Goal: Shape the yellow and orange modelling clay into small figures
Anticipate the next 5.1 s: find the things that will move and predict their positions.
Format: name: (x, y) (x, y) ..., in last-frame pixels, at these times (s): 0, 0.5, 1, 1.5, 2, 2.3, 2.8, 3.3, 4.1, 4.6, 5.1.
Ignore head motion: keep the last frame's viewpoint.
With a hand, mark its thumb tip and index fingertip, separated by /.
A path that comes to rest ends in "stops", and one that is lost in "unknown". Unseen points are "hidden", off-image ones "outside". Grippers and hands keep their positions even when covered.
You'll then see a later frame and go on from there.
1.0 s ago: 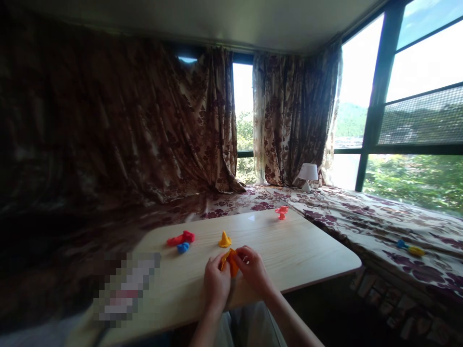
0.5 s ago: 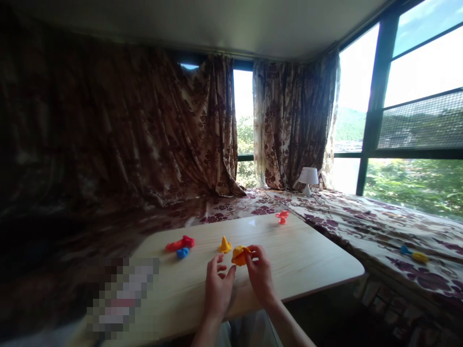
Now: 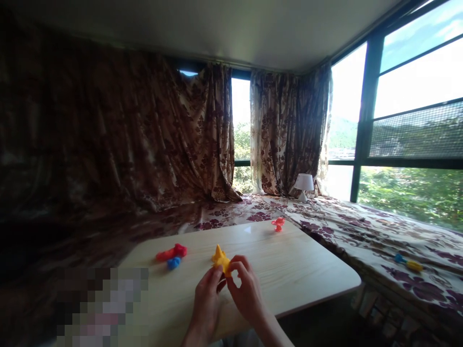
flattened yellow-orange piece of modelling clay: (226, 266) (230, 280) (231, 281) (233, 280) (233, 283) (231, 286) (229, 288) (231, 290) (231, 284) (229, 286) (226, 283)
left hand: (220, 266)/(225, 262) (226, 269)/(231, 266) (228, 272)/(228, 264) (229, 270)/(232, 271) (230, 275)/(232, 275) (228, 273)/(229, 275) (230, 273)/(231, 279) (230, 274)/(232, 279) (230, 271)/(231, 271) (230, 269)/(232, 270) (228, 266)/(229, 269)
right hand: (232, 277)/(228, 273) (235, 263)/(229, 262) (235, 267)/(232, 270) (237, 264)/(233, 271) (235, 266)/(234, 275) (233, 270)/(232, 278) (230, 271)/(231, 280) (229, 271)/(230, 279) (234, 265)/(230, 270) (233, 267)/(231, 276) (234, 264)/(229, 276)

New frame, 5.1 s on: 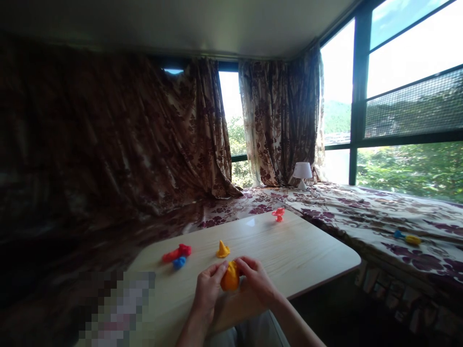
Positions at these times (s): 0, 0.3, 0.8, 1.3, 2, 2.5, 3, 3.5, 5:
left hand: (230, 261)/(232, 263) (232, 262)/(235, 266) (234, 266)/(237, 269) (235, 267)/(239, 272) (230, 263)/(233, 271) stops
right hand: (236, 258)/(232, 270) (234, 261)/(233, 270) (238, 257)/(232, 258) (237, 262)/(234, 258) (235, 265)/(232, 259) (236, 266)/(233, 258) (236, 263)/(234, 255) (236, 266)/(234, 254) (235, 265)/(232, 258)

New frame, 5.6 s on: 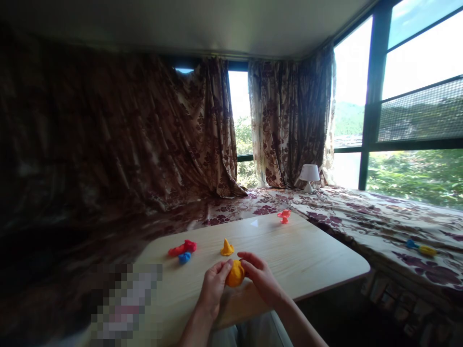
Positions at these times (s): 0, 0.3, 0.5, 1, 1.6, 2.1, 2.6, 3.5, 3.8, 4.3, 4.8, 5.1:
right hand: (241, 262)/(238, 255) (241, 263)/(238, 255) (240, 263)/(238, 255) (239, 265)/(237, 256) (241, 265)/(237, 254) (241, 262)/(237, 261) (240, 262)/(239, 268) (240, 262)/(237, 266) (239, 263)/(238, 267) (238, 264)/(236, 268) (240, 261)/(236, 265) (240, 262)/(235, 261)

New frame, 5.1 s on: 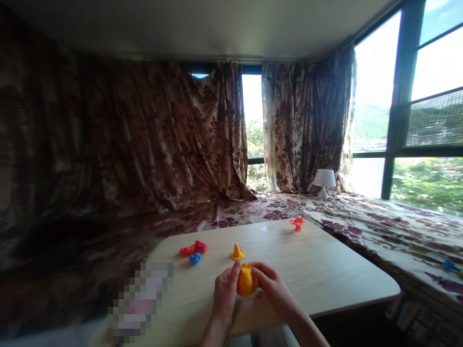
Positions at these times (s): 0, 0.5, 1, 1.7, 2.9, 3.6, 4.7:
flattened yellow-orange piece of modelling clay: (247, 280) (246, 288) (246, 284) (245, 285) (251, 287) (245, 279) (249, 263)
left hand: (243, 265)/(246, 273) (243, 268)/(246, 282) (242, 269)/(245, 280) (242, 270)/(248, 275) (247, 275)/(253, 276) (239, 270)/(237, 259) (246, 269)/(244, 261)
right hand: (252, 269)/(246, 268) (249, 271)/(246, 266) (250, 273)/(246, 266) (251, 270)/(248, 274) (252, 267)/(253, 278) (253, 269)/(249, 264) (255, 268)/(254, 258)

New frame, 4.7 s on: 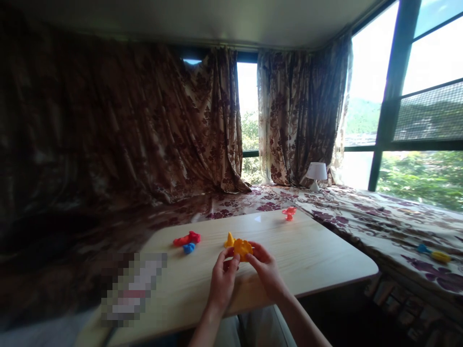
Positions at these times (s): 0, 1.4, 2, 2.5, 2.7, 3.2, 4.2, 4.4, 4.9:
flattened yellow-orange piece of modelling clay: (242, 251) (232, 264) (230, 260) (234, 261) (234, 258) (235, 257) (233, 250) (232, 249) (228, 253)
right hand: (247, 254)/(247, 245) (237, 276)/(231, 286) (243, 267)/(232, 260) (238, 256)/(235, 255) (237, 259)/(237, 246) (234, 268)/(234, 241) (238, 260)/(231, 258) (235, 264)/(227, 262) (240, 262)/(232, 256)

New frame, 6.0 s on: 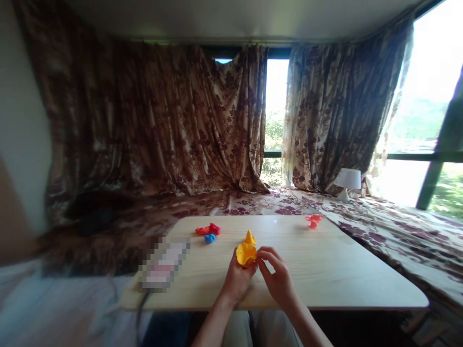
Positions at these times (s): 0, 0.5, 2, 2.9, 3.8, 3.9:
left hand: (259, 256)/(253, 244) (262, 258)/(254, 245) (258, 257)/(255, 253) (260, 261)/(256, 248) (257, 257)/(252, 252) (258, 258)/(251, 250)
right hand: (259, 255)/(254, 254) (259, 255)/(254, 250) (258, 256)/(250, 242) (255, 266)/(248, 240) (259, 258)/(254, 253) (259, 257)/(255, 254)

